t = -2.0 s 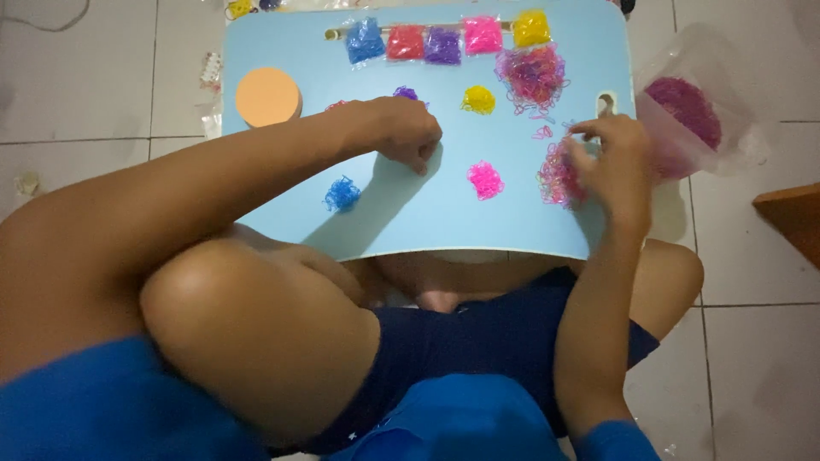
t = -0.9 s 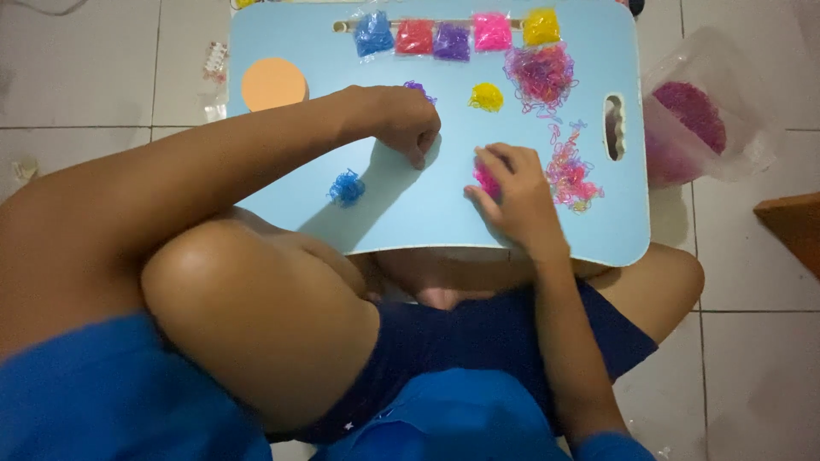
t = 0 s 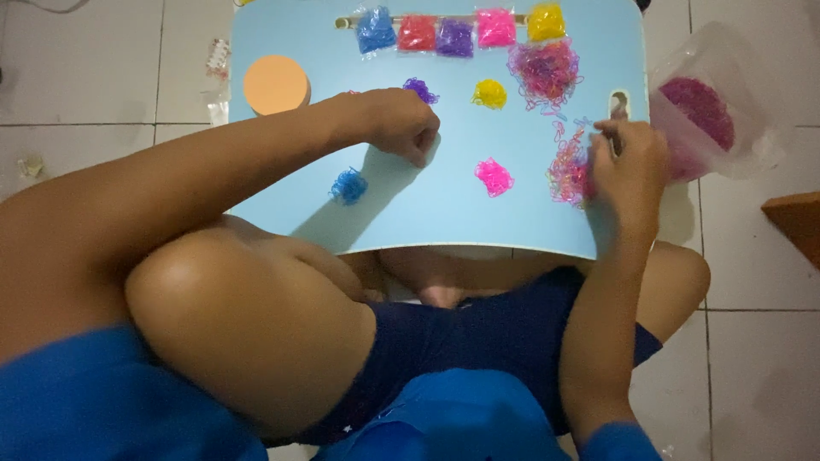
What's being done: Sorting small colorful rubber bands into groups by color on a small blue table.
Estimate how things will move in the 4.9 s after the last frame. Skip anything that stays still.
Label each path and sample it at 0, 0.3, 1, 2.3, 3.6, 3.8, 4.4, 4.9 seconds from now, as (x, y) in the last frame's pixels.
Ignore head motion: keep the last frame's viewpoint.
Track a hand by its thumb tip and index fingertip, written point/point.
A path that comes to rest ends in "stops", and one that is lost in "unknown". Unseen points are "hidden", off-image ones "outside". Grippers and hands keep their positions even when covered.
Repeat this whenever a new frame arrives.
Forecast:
left hand: (414, 159)/(418, 151) (414, 159)/(418, 149) (436, 160)/(436, 142) (361, 161)/(369, 155) (365, 203)/(362, 159) (375, 204)/(371, 158) (347, 182)/(348, 157) (358, 195)/(353, 165)
right hand: (599, 140)/(600, 127) (612, 125)/(617, 105) (478, 148)/(479, 152) (437, 170)/(445, 160) (432, 172)/(437, 165) (432, 172)/(437, 165) (431, 172)/(435, 168) (356, 182)/(362, 177)

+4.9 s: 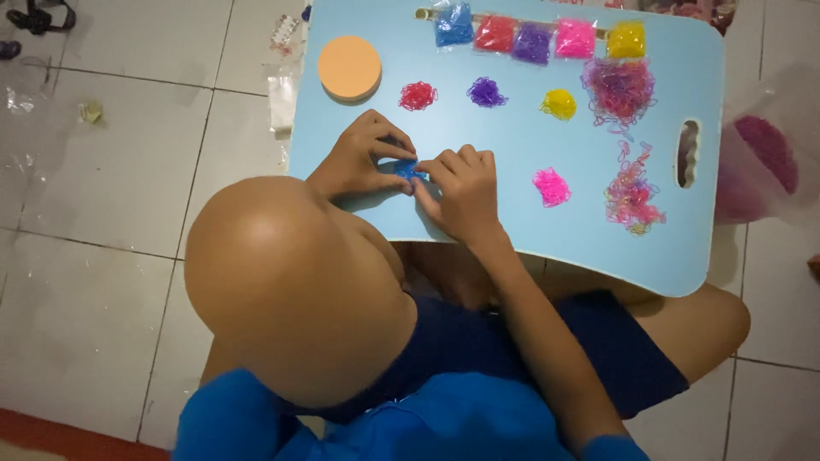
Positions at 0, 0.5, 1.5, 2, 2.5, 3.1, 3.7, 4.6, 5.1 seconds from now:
left hand: (415, 189)/(413, 159) (414, 194)/(413, 160) (415, 172)/(410, 168) (415, 173)/(411, 160) (414, 169)/(410, 159) (421, 199)/(436, 157) (422, 177)/(424, 143) stops
right hand: (414, 176)/(421, 172) (412, 170)/(416, 166) (420, 168)/(421, 167) (502, 160)/(503, 158) (618, 158)/(621, 150) (664, 167)/(661, 152) (652, 150)/(660, 136) (649, 150)/(644, 138) (638, 151)/(644, 142)

